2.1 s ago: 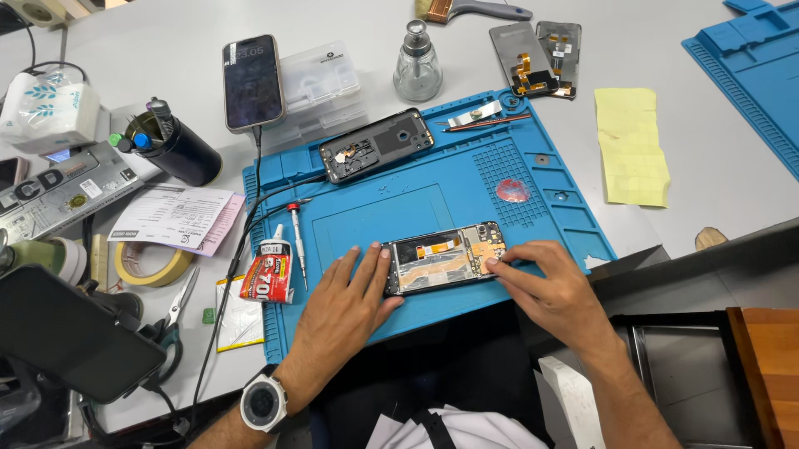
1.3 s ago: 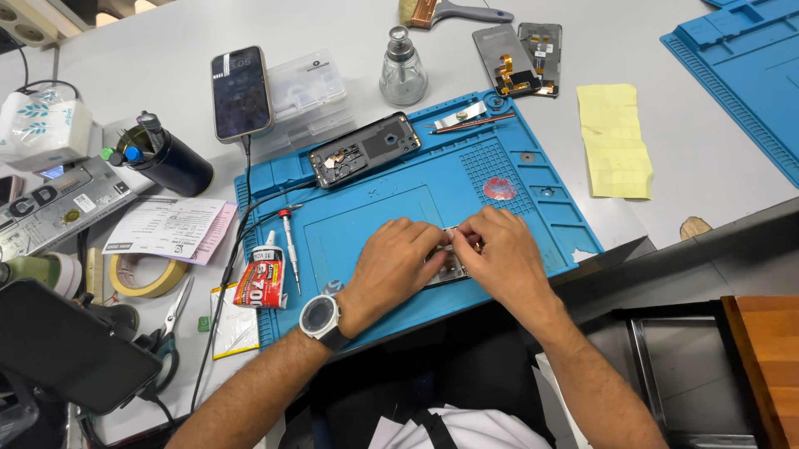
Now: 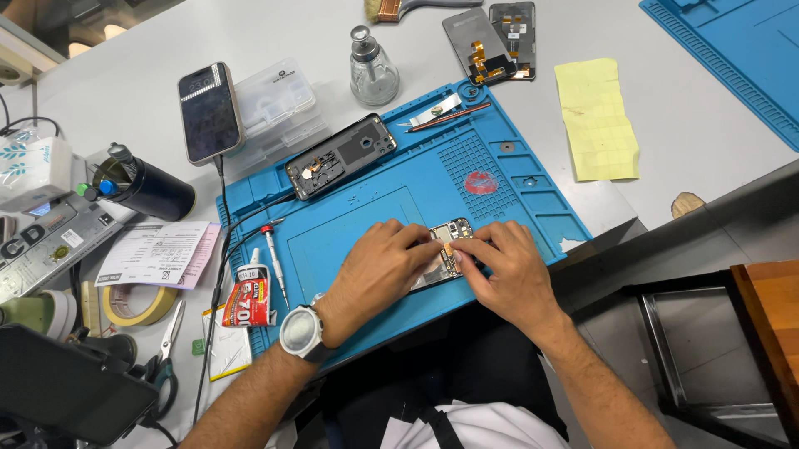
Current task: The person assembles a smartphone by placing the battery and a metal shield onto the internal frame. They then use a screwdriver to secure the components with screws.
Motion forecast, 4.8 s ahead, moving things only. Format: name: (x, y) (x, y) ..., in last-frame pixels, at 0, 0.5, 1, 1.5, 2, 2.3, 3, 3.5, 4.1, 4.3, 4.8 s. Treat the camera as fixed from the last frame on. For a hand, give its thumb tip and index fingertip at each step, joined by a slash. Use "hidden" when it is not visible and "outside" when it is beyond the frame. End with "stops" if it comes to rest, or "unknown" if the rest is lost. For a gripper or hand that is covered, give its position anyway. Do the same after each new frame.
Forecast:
opened smartphone body: (437, 259) (421, 263) (420, 263) (424, 260) (428, 259) (428, 262) (427, 263) (425, 263) (450, 255) (434, 260) (426, 253)
left hand: (430, 256)/(439, 250) (382, 280)/(394, 262) (378, 291)/(405, 256) (393, 282)/(420, 248) (406, 275)/(436, 240) (410, 278)/(441, 241) (410, 278)/(439, 242) (403, 271)/(420, 257) (435, 264)/(437, 258) (432, 263)/(428, 257) (434, 282)/(415, 276)
right hand: (457, 251)/(453, 247) (455, 263)/(442, 246) (457, 260)/(446, 247) (456, 258)/(445, 245) (458, 258)/(443, 246) (460, 257)/(441, 243) (462, 258)/(441, 246) (461, 266)/(452, 245) (463, 279)/(455, 270) (459, 282)/(451, 269) (454, 283)/(436, 272)

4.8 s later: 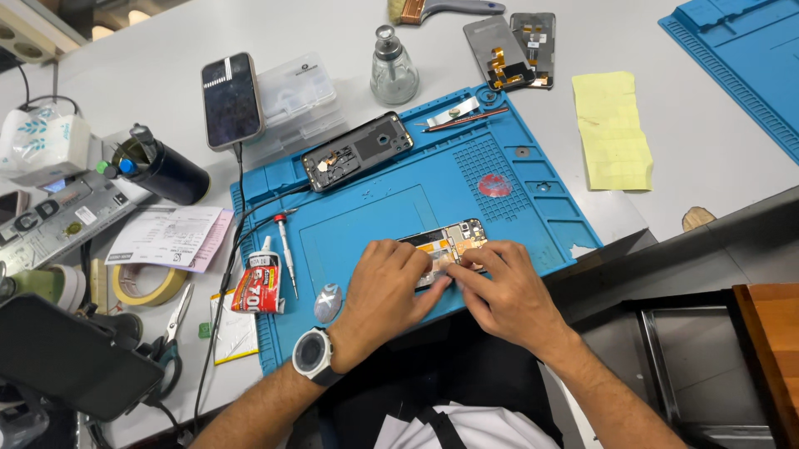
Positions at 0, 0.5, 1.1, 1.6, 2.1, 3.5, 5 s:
white battery with yellow edges: (233, 328) (233, 328) (233, 328) (233, 328) (233, 328) (184, 321) (404, 255)
left hand: (444, 279)/(425, 272) (428, 264)/(424, 263) (423, 267)/(417, 242) (405, 256)/(399, 256) (405, 240)/(402, 230) (197, 352)/(184, 344) (396, 278)/(403, 258)
right hand: (463, 281)/(446, 270) (472, 282)/(448, 269) (440, 272)/(434, 269) (434, 283)/(428, 268) (432, 284)/(429, 283) (433, 301)/(423, 285) (426, 229)/(411, 220)

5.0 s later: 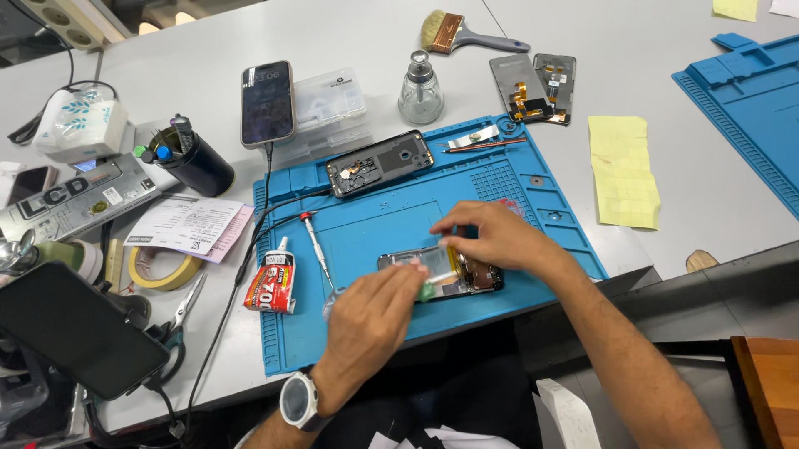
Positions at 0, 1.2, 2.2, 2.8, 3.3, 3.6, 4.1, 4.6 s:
opened smartphone body: (456, 277) (456, 277) (456, 277) (456, 277) (436, 271) stops
left hand: (413, 287)/(423, 268) (409, 307)/(432, 276) (426, 293)/(431, 272) (422, 300)/(429, 279) (423, 301)/(426, 249) (425, 284)/(426, 253) (419, 276)/(418, 256) (434, 274)/(420, 258)
right hand: (444, 244)/(429, 234) (432, 245)/(433, 247) (433, 328)/(432, 298) (434, 352)/(438, 311) (447, 295)/(444, 247) (443, 285)/(439, 250) (441, 281)/(445, 246) (446, 290)/(444, 250)

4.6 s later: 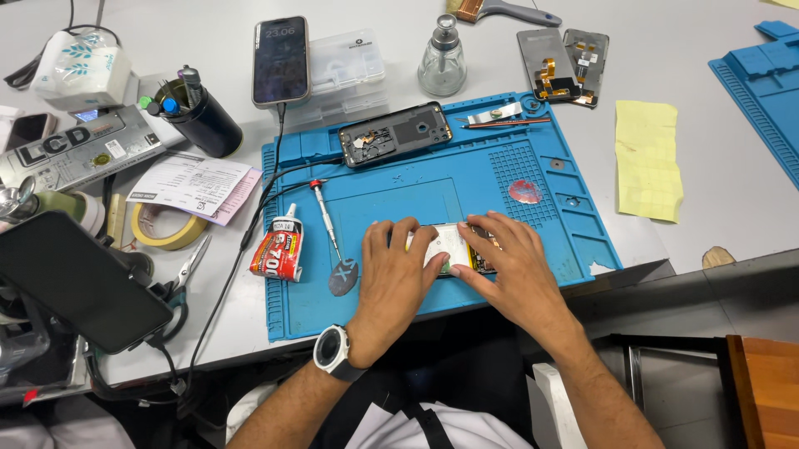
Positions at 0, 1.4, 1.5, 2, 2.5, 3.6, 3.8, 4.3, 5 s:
opened smartphone body: (447, 249) (459, 245) (459, 245) (461, 249) (475, 237) (414, 223) (417, 229) stops
white battery with yellow edges: (439, 248) (446, 244) (446, 244) (446, 252) (467, 238) hidden hidden hidden hidden
left hand: (443, 252)/(430, 235) (465, 291)/(476, 252) (465, 290)/(475, 255) (440, 281)/(456, 224) (457, 269)/(464, 226) (439, 208)/(439, 200) (436, 213)/(438, 205) (438, 218)/(440, 214) (440, 220)/(440, 215)
right hand: (454, 269)/(455, 229) (495, 250)/(480, 229) (494, 250)/(478, 229) (485, 273)/(479, 232) (486, 251)/(482, 233) (441, 228)/(441, 229) (444, 237)/(443, 238) (441, 245)/(444, 244) (440, 246)/(442, 244)

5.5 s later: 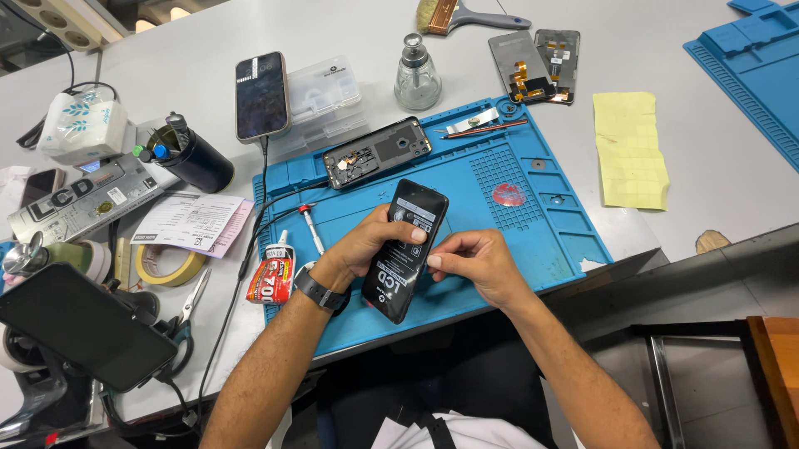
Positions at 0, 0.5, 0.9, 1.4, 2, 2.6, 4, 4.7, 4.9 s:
opened smartphone body: (404, 251) (401, 252) (399, 254) (400, 252) (396, 254) (395, 253) (417, 217) (420, 263) (422, 262)
left hand: (426, 235)/(426, 229) (424, 237)/(425, 231) (424, 237)/(426, 231) (423, 236)/(425, 230) (422, 239)/(425, 232) (421, 238)/(424, 232) (407, 235)/(395, 210) (417, 285)/(425, 267) (428, 294)/(422, 256)
right hand: (429, 262)/(431, 258) (428, 262)/(431, 262) (428, 263)/(432, 263) (427, 263)/(431, 262) (427, 264)/(432, 264) (427, 264)/(431, 264) (416, 255)/(418, 231) (469, 291)/(461, 220) (469, 294)/(459, 221)

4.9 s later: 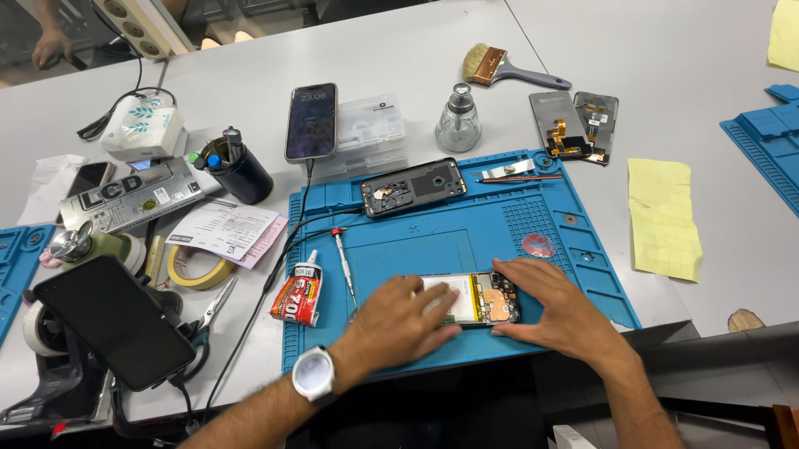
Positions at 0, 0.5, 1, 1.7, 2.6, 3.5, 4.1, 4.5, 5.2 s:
black metal shield plate: (398, 193) (398, 193) (398, 193) (406, 188) (408, 286) (451, 327) (528, 256) (528, 266) (499, 279)
left hand: (459, 332)/(456, 293) (386, 192)/(382, 190) (382, 206)/(384, 194) (398, 192)/(392, 177) (388, 293)/(394, 286) (433, 335)/(454, 331) (534, 293)/(524, 247) (517, 273)/(524, 263) (499, 308)/(491, 267)
right hand: (497, 337)/(495, 263) (501, 328)/(498, 266) (502, 328)/(497, 270) (502, 325)/(498, 278) (442, 353)/(452, 307) (480, 341)/(469, 300) (541, 278)/(548, 236) (519, 264)/(529, 209) (528, 262)/(528, 230)

